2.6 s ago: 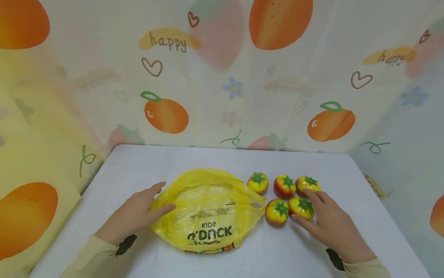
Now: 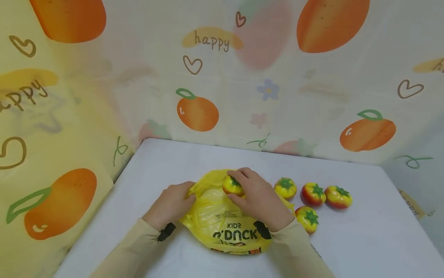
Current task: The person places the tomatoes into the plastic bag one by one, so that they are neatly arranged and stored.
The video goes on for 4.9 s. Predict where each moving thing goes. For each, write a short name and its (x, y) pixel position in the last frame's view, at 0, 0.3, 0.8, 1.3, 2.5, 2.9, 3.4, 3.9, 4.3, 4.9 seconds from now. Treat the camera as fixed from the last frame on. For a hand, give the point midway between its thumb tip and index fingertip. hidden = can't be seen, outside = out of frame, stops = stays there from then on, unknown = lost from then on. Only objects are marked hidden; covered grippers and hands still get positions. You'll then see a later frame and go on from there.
yellow-red tomato: (234, 185) (222, 187) (216, 190) (214, 193) stops
right hand: (223, 184) (212, 186) (206, 190) (205, 192) (226, 192) (267, 201) (294, 213) (293, 216) stops

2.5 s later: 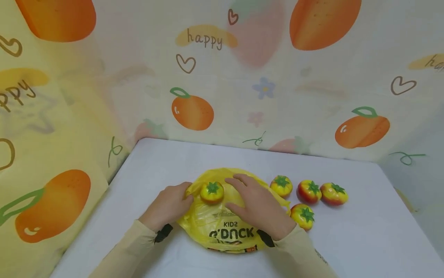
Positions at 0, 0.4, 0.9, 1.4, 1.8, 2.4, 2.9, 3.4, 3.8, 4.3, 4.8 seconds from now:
yellow-red tomato: (302, 217) (302, 217) (302, 217) (302, 218) (302, 217) (301, 217) (297, 196) (263, 187) (241, 188) (238, 189) (237, 191)
right hand: (222, 191) (263, 200) (290, 211) (289, 213) (288, 215) (288, 215) (284, 194) (252, 186) (231, 187) (228, 189) (226, 190)

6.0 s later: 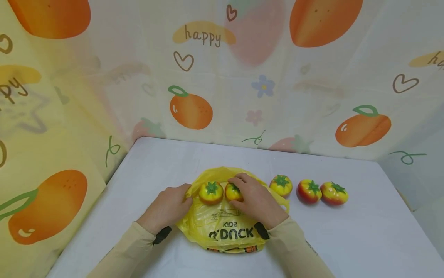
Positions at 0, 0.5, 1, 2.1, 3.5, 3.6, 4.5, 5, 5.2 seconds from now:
yellow-red tomato: (280, 185) (280, 185) (280, 185) (281, 185) (280, 186) (280, 186) (286, 181) (267, 188) (248, 197)
right hand: (225, 191) (225, 191) (238, 185) (271, 180) (269, 184) (269, 184) (274, 178) (254, 186) (236, 195)

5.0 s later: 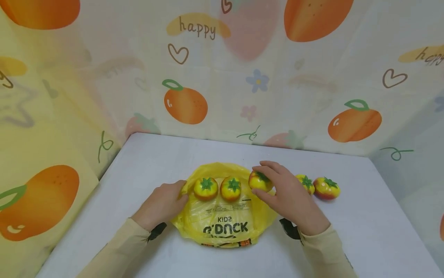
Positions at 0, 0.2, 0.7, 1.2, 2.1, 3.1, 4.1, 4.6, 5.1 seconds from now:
yellow-red tomato: (261, 182) (242, 191) (214, 204) (203, 213) (198, 219) (200, 219) stops
right hand: (248, 180) (230, 190) (201, 203) (190, 210) (187, 218) (189, 218) (278, 175) (291, 174) (292, 177)

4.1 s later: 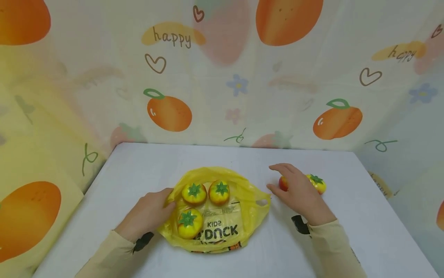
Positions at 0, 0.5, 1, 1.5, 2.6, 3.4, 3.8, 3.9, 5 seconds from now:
yellow-red tomato: (288, 184) (288, 184) (289, 184) (286, 183) (283, 180) (240, 191) (223, 206) (221, 208) (213, 225)
right hand: (263, 177) (277, 174) (279, 177) (274, 180) (270, 176) (227, 191) (209, 206) (208, 209) (200, 227)

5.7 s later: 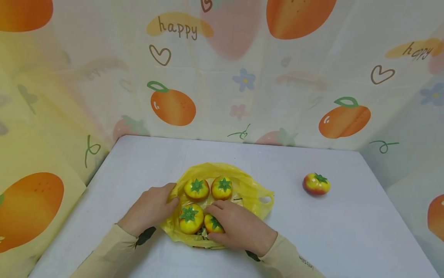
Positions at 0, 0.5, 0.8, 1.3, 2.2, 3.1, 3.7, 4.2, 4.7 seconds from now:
yellow-red tomato: (316, 184) (316, 184) (316, 184) (316, 184) (316, 184) (315, 184) (315, 183) (310, 182) (300, 180)
right hand: (203, 224) (203, 222) (222, 202) (277, 173) (305, 172) (303, 177) (302, 178) (297, 177) (286, 174)

